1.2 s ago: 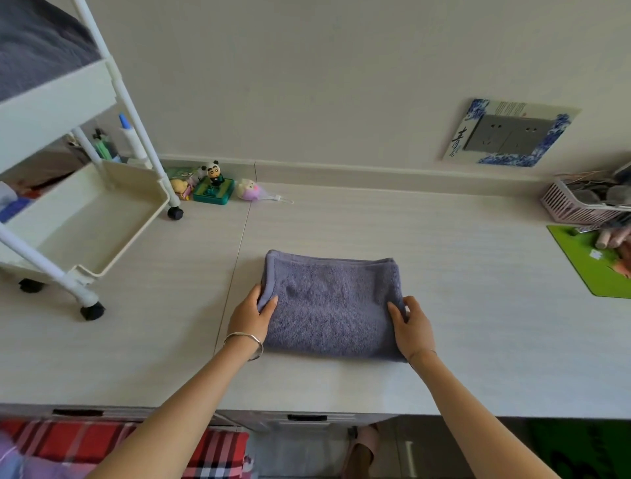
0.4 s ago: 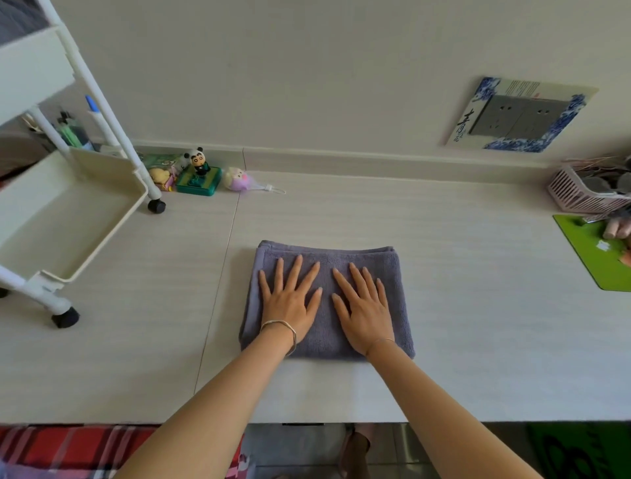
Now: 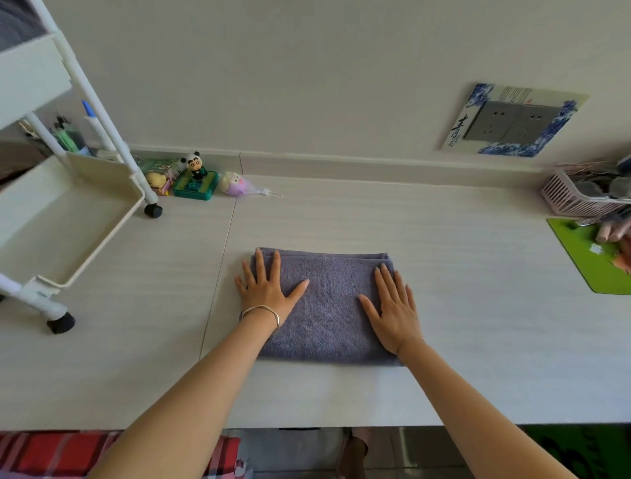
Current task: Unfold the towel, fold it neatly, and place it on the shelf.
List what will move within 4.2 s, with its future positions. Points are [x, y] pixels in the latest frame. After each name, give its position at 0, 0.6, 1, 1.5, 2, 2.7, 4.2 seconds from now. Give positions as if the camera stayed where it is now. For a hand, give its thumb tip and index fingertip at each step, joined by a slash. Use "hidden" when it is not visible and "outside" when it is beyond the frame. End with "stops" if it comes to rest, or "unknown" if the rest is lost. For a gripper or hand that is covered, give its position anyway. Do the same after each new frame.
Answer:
folded purple-gray towel: [328, 307] [325, 307] [312, 305] [155, 227] [67, 190] [41, 192] [45, 207]
left hand: [306, 280]/[275, 251] [271, 311]/[253, 316] [247, 303]/[249, 292] outside/[58, 231] [41, 212]/outside [46, 191]/outside [40, 213]/outside
right hand: [360, 294]/[379, 266] [382, 316]/[388, 328] [381, 303]/[371, 304] [233, 197]/[236, 208] [112, 162]/[130, 170] [59, 160]/[62, 155] [69, 195]/[52, 178]

